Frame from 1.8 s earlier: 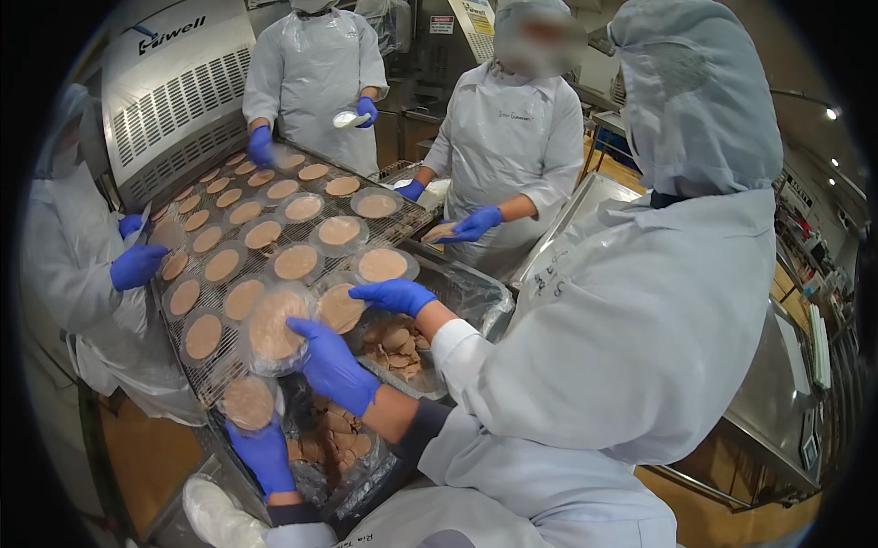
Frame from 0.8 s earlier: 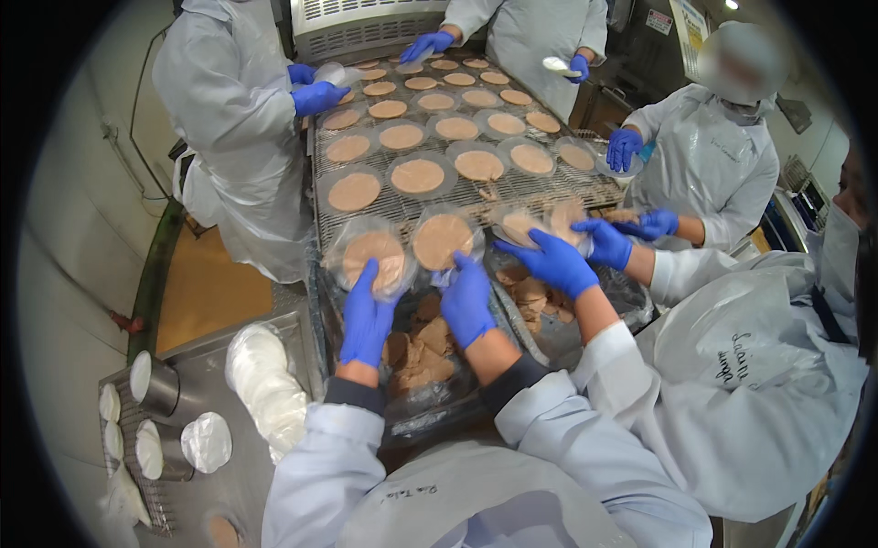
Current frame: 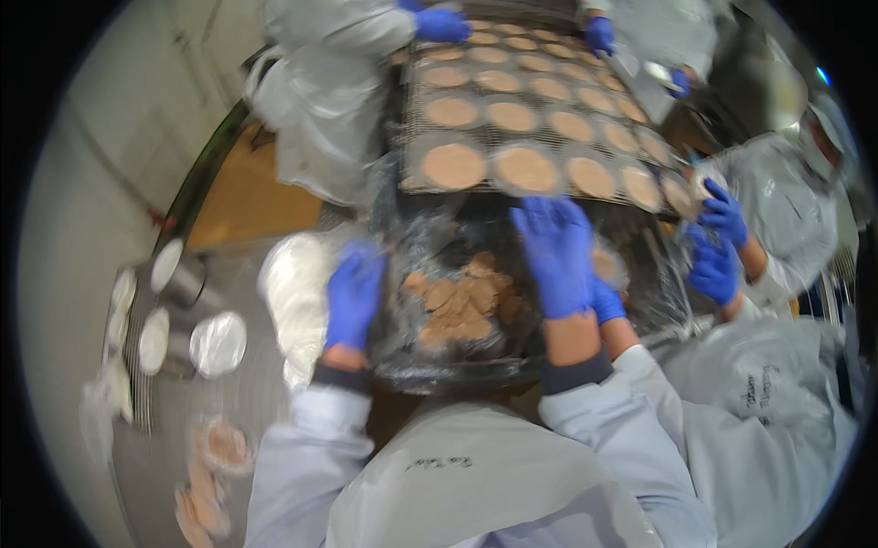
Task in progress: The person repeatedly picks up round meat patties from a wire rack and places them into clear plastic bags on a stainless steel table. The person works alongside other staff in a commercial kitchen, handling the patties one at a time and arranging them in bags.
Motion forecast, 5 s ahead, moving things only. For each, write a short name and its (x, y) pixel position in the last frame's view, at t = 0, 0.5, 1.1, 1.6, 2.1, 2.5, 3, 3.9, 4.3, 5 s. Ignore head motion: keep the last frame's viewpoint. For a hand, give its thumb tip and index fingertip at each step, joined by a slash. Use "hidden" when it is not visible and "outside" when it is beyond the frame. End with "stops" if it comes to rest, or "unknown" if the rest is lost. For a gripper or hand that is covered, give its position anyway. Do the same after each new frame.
meat patty on plastic film: (453, 166) (472, 245) (496, 214) (497, 233) (275, 390) (253, 499) (253, 499) hidden hidden hidden
meat patty on plastic film: (525, 169) (597, 177) hidden hidden hidden hidden hidden hidden hidden hidden
meat patty on plastic film: hidden hidden (580, 182) (540, 184) hidden hidden hidden hidden hidden hidden
meat patty on plastic film: hidden hidden hidden (510, 149) (510, 149) (510, 149) (271, 338) (232, 409) (222, 430) (222, 430)
meat patty on plastic film: hidden hidden hidden (574, 164) (574, 164) (574, 164) (517, 246) (565, 209) (434, 266) (573, 199)
meat patty on plastic film: hidden hidden hidden hidden hidden hidden hidden (482, 141) (482, 141) (493, 184)
left hand: (372, 267)/(375, 250) (454, 226)/(470, 220) (458, 185)/(487, 182) (472, 214)/(490, 210) (271, 391)/(280, 375) (452, 252)/(455, 233) (289, 327)/(297, 318) (471, 204)/(474, 200) (393, 300)/(383, 285) (473, 223)/(466, 204)
right hand: (565, 195)/(548, 189) (589, 202)/(578, 191) (563, 210)/(600, 173) (531, 224)/(539, 194) (516, 227)/(498, 220) (583, 209)/(568, 203) (569, 237)/(563, 226) (576, 213)/(559, 203) (504, 250)/(474, 241) (584, 200)/(563, 190)

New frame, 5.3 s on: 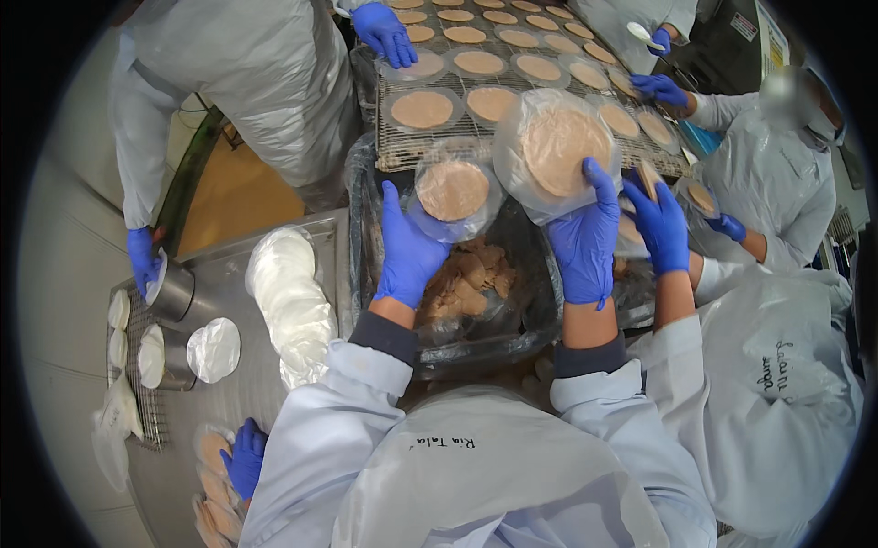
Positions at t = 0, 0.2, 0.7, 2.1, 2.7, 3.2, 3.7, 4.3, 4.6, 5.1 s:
meat patty on plastic film: (562, 148) (413, 203) (228, 458) hidden hidden hidden hidden hidden hidden hidden
meat patty on plastic film: hidden hidden hidden (441, 157) (399, 219) (440, 179) (249, 362) (224, 489) hidden hidden
meat patty on plastic film: hidden hidden hidden (490, 90) (490, 90) (490, 90) (504, 197) (504, 172) (527, 174) hidden
meat patty on plastic film: hidden hidden hidden hidden hidden (420, 101) (420, 101) (420, 101) (447, 180) (452, 214)
left hand: (392, 181)/(446, 172) (380, 206)/(411, 192) (283, 357)/(271, 344) (408, 165)/(424, 157) (379, 218)/(395, 208) (402, 157)/(427, 151) (254, 370)/(265, 355) (360, 235)/(354, 219) (436, 189)/(441, 171) (420, 206)/(437, 200)
right hand: (574, 167)/(565, 146) (439, 203)/(439, 187) (519, 155)/(499, 155) (549, 176)/(515, 164) (423, 235)/(411, 206) (550, 161)/(525, 159) (518, 202)/(511, 196) (534, 166)/(512, 159) (554, 173)/(537, 165) (497, 172)/(498, 158)

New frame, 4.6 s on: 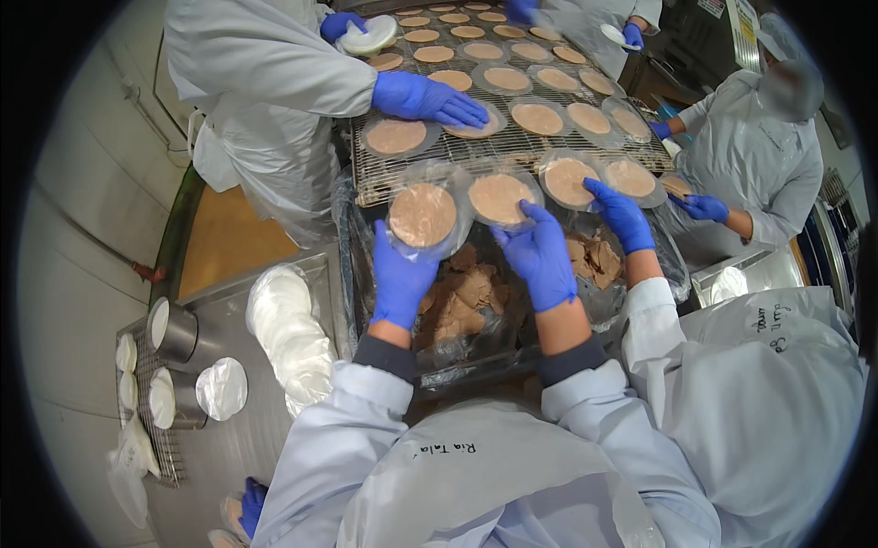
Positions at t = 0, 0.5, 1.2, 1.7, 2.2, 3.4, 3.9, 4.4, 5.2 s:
meat patty on plastic film: (421, 215) (426, 252) (394, 249) (264, 380) (223, 524) stops
meat patty on plastic film: hidden (479, 145) (490, 208) hidden hidden hidden hidden hidden hidden
stack of meat patties on plastic film: hidden hidden hidden hidden (412, 193) (410, 195) (431, 248) (482, 205) (254, 490)
left hand: (412, 225)/(417, 204) (400, 242)/(417, 233) (385, 235)/(398, 223) (279, 398)/(277, 384) (397, 200)/(404, 188) (397, 200)/(400, 190) (419, 232)/(403, 215) (393, 200)/(394, 194) (372, 282)/(382, 262)
right hand: (528, 193)/(512, 186) (468, 202)/(471, 186) (494, 203)/(488, 193) (411, 234)/(397, 223) (509, 190)/(495, 187) (529, 183)/(490, 177) (491, 224)/(436, 221) (522, 183)/(483, 171) (395, 273)/(369, 281)

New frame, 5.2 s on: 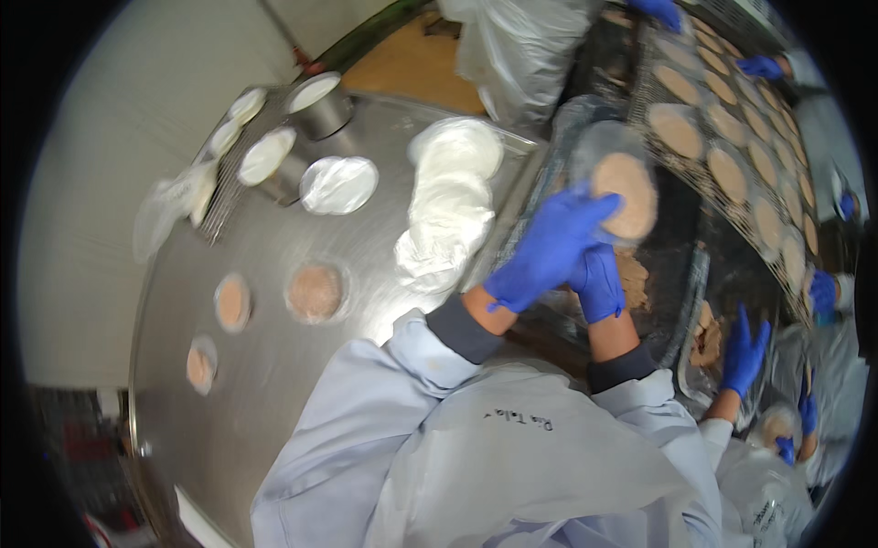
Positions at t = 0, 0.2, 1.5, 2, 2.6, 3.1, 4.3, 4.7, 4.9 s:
meat patty on plastic film: (624, 195) (596, 194) (679, 210) (760, 206) (312, 240) (255, 280) stops
meat patty on plastic film: hidden hidden (650, 137) (647, 175) hidden hidden hidden hidden hidden
stack of meat patties on plastic film: hidden hidden hidden (667, 121) (667, 121) (651, 165) (610, 169) (544, 163) (590, 169)
meat patty on plastic film: hidden hidden hidden hidden hidden hidden (703, 194) (672, 121) (672, 121)
left hand: (604, 199)/(608, 192) (583, 168)/(591, 170) (483, 177)/(493, 168) (616, 144)/(651, 159) (323, 251)/(328, 241) (621, 154)/(629, 157) (585, 166)/(594, 166) (519, 156)/(536, 155) (559, 144)/(578, 151)
right hand: (590, 209)/(559, 197) (677, 218)/(654, 208) (708, 221)/(684, 198) (747, 218)/(733, 200) (707, 177)/(687, 170) (707, 211)/(690, 192) (741, 197)/(714, 173) (629, 149)/(640, 132) (669, 188)/(643, 181)

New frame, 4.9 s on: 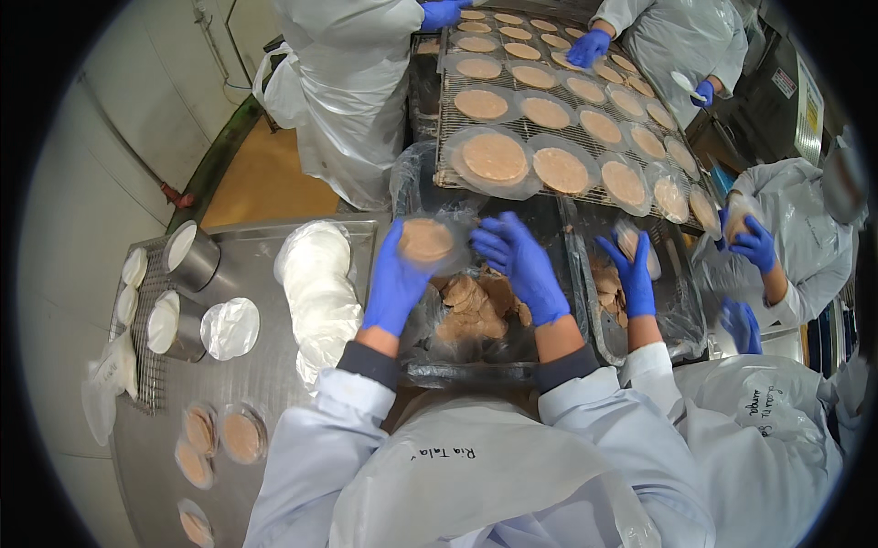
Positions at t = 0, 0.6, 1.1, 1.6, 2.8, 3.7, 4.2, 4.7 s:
stack of meat patties on plastic film: (427, 241) (329, 290) (231, 495) stops
meat patty on plastic film: (560, 169) (537, 219) (452, 222) (560, 196) (557, 200) (205, 397) stops
stack of meat patties on plastic film: hidden hidden hidden hidden hidden (495, 161) (497, 229) (429, 238)
meat patty on plastic film: hidden hidden hidden hidden hidden (560, 174) (568, 208) hidden
left hand: (399, 221)/(422, 217) (321, 296)/(336, 281) (324, 379)/(322, 369) (488, 208)/(485, 192) (473, 208)/(474, 197) (231, 353)/(222, 342) (470, 219)/(481, 214) (396, 217)/(428, 212)
right hand: (516, 214)/(492, 217) (560, 220)/(551, 210) (491, 211)/(470, 204) (574, 208)/(561, 195) (579, 202)/(568, 188) (541, 170)/(531, 178) (567, 219)/(565, 214) (562, 187)/(537, 171)

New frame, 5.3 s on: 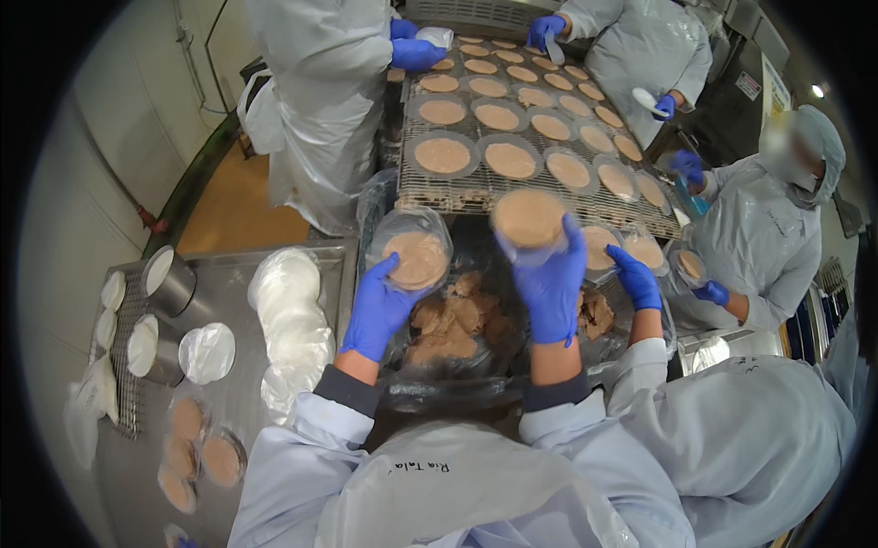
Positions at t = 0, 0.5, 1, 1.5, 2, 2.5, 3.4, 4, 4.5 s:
stack of meat patties on plastic film: (414, 259) (378, 271) (429, 220) (336, 331) (264, 430) (226, 494) hidden hidden hidden
meat patty on plastic film: (530, 218) (449, 168) hidden hidden hidden hidden hidden hidden hidden
meat patty on plastic film: (509, 160) (509, 160) (521, 216) (481, 244) (496, 209) (372, 286) (513, 204) (346, 291) (202, 431)
meat patty on plastic film: hidden hidden hidden hidden (429, 141) (429, 141) (433, 207) hidden hidden
left hand: (396, 255)/(410, 244) (363, 255)/(376, 244) (440, 211)/(438, 204) (206, 372)/(209, 372) (395, 207)/(401, 203) (366, 302)/(354, 289) (431, 218)/(439, 204) (339, 295)/(351, 284) (361, 269)/(360, 250)
right hand: (564, 217)/(538, 197) (457, 256)/(448, 250) (549, 215)/(537, 202) (516, 242)/(506, 232) (537, 201)/(518, 193) (463, 268)/(434, 261) (535, 214)/(528, 208) (401, 251)/(399, 238) (516, 207)/(492, 208)

